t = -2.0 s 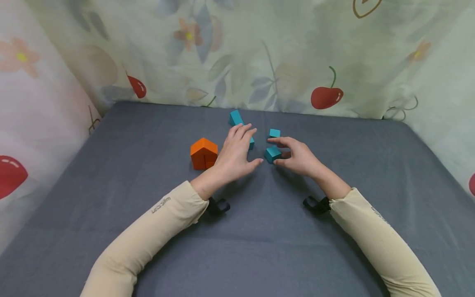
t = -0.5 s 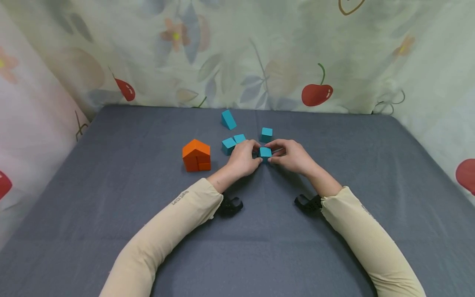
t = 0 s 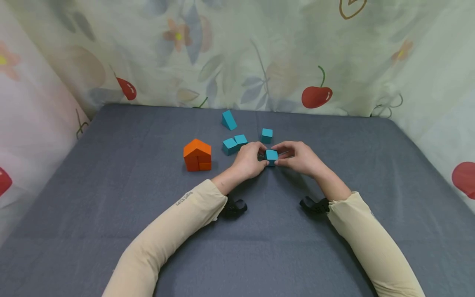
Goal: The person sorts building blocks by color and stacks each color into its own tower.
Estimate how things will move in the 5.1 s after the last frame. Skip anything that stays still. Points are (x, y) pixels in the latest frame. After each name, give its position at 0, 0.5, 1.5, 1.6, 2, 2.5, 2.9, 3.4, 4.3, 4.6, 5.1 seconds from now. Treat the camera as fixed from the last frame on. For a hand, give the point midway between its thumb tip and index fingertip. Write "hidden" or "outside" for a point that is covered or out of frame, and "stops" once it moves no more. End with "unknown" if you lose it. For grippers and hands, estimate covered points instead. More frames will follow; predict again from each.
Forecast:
teal cube block: (267, 135) (267, 135) (267, 135) (267, 135) (267, 135) (267, 135) (268, 137) (265, 136) (264, 151) (266, 157) (265, 159)
left hand: (267, 155) (271, 159) (261, 140) (262, 137) (265, 132) (266, 132) (267, 135) (265, 135) (266, 150) (266, 155) (266, 158)

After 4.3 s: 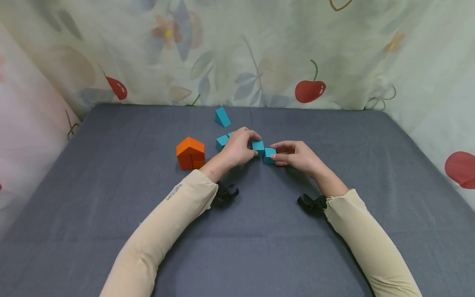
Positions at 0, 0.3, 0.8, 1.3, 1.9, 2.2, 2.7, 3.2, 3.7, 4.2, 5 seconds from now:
teal cube block: (231, 134) (231, 134) (231, 134) (231, 134) (231, 134) (231, 134) (231, 134) (236, 138) (239, 137) (252, 132) (266, 141)
left hand: (259, 146) (260, 151) (260, 154) (261, 155) (257, 139) (250, 135) (241, 135) (234, 138) (236, 136) (251, 132) (264, 141)

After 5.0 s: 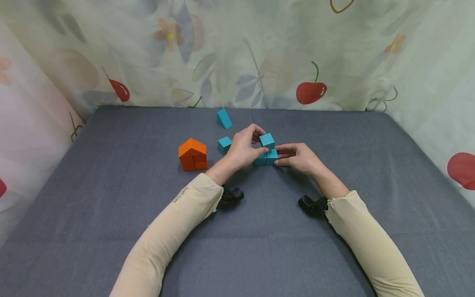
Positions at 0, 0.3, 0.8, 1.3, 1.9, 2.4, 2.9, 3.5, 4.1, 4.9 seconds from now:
teal cube block: (225, 144) (225, 144) (225, 144) (225, 144) (225, 144) (231, 145) (236, 145) (239, 145) (248, 143) (261, 149)
left hand: (265, 142) (270, 146) (272, 148) (270, 148) (248, 131) (234, 134) (233, 139) (239, 143) (249, 142) (261, 147)

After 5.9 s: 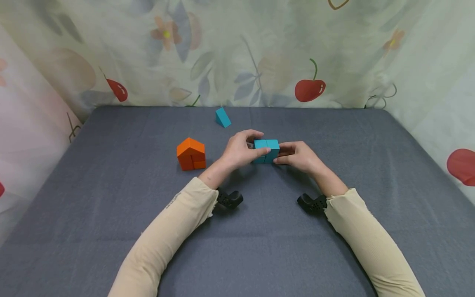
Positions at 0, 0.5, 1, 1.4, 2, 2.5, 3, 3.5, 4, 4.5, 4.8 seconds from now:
teal triangular block: (223, 117) (223, 117) (223, 117) (223, 117) (223, 117) (223, 117) (225, 115) (230, 119) (231, 122) stops
left hand: (265, 142) (251, 126) (240, 122) (232, 121) (225, 119) (222, 116) (223, 114) (231, 120) (231, 122) stops

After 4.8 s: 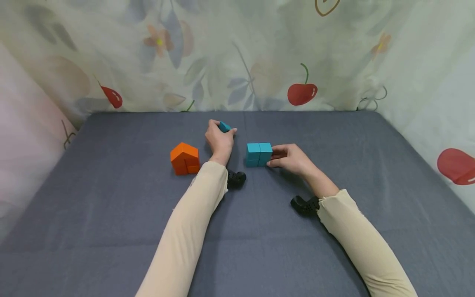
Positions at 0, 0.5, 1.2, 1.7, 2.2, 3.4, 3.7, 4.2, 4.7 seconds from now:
teal triangular block: (224, 127) (228, 125) (237, 124) (241, 126) (245, 130) (259, 136) (260, 140) stops
left hand: (228, 126) (236, 126) (243, 125) (245, 126) (247, 130) (262, 137) (263, 141) (264, 145) (264, 146)

